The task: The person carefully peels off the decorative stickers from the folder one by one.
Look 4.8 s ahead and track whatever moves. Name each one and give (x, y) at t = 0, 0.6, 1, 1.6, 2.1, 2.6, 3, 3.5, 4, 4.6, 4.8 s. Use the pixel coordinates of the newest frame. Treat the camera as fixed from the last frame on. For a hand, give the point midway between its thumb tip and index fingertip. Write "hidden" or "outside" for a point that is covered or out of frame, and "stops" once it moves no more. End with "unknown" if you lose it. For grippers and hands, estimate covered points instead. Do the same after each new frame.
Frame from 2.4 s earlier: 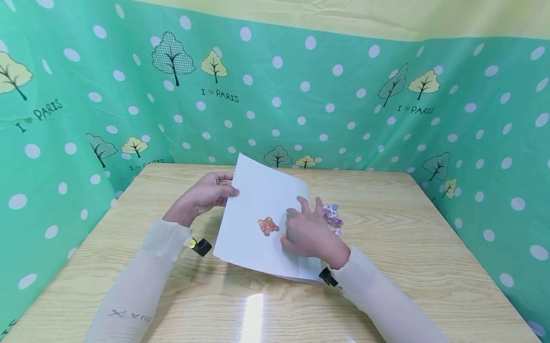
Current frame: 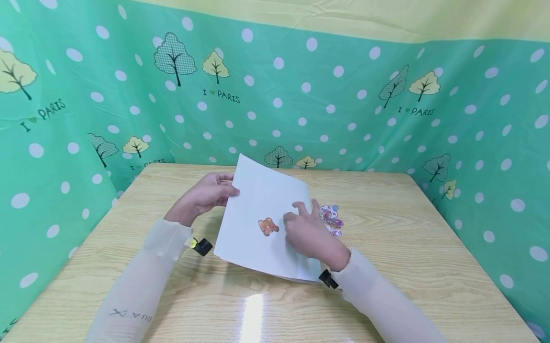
right hand: (289, 239) (307, 225) (323, 220) (334, 217) (327, 208) (305, 207) (286, 210) (274, 221) (269, 228) (266, 234) (266, 234)

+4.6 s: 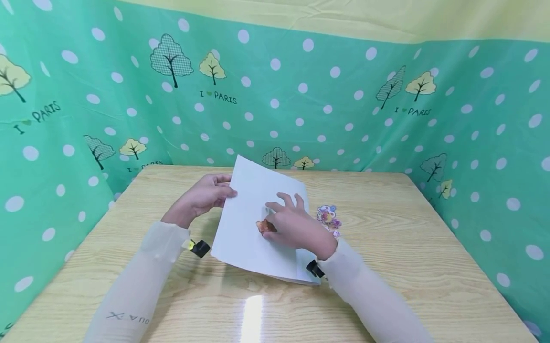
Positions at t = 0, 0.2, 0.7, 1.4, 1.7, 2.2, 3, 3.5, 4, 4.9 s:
orange bear sticker: (265, 227) (264, 227) (265, 221) (287, 198) (308, 190) (330, 198) hidden hidden hidden hidden
right hand: (264, 235) (264, 235) (265, 227) (288, 206) (308, 197) (329, 204) (327, 208) (319, 198) (299, 202) (290, 220)

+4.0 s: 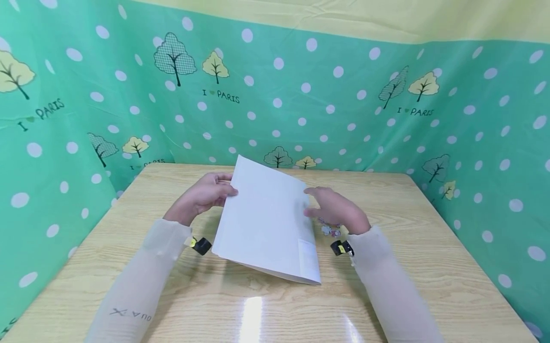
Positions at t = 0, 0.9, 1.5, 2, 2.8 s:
left hand: (233, 186) (230, 191) (228, 202) (225, 212) unknown
right hand: (301, 202) (292, 219) stops

